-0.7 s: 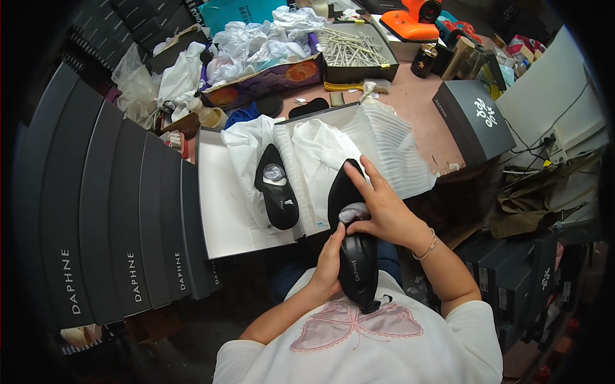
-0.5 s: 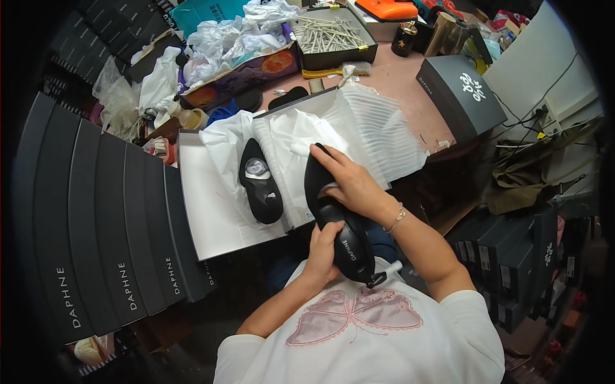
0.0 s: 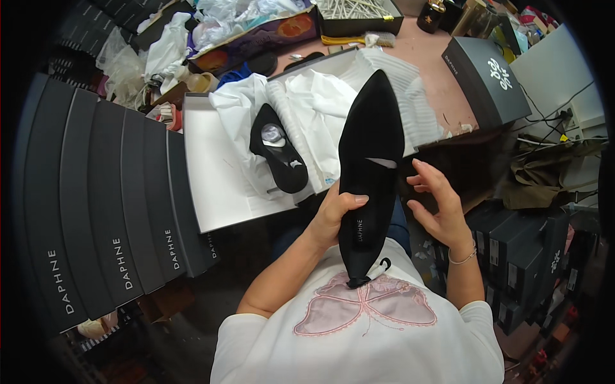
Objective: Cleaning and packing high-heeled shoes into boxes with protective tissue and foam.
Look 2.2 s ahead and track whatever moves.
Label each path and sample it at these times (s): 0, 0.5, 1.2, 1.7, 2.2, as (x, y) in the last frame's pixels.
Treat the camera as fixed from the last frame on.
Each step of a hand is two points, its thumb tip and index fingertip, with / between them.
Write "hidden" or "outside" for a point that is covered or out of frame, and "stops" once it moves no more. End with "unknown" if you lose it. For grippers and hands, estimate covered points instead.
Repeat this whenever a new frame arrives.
black suede high-heeled shoe: (369, 178) (346, 138) (246, 232) (260, 220) (299, 164)
open shoebox lined with tissue and foam: (322, 120) (322, 120) (322, 120) (342, 108) (335, 112)
left hand: (359, 196)/(378, 180) (350, 175)/(346, 146) (300, 195)/(332, 180) (296, 161)/(326, 151) (319, 130)/(347, 130)
right hand: (412, 203)/(417, 162) (399, 248)/(380, 245) (343, 215)/(324, 191) (384, 116)/(388, 112) (394, 94)/(408, 90)

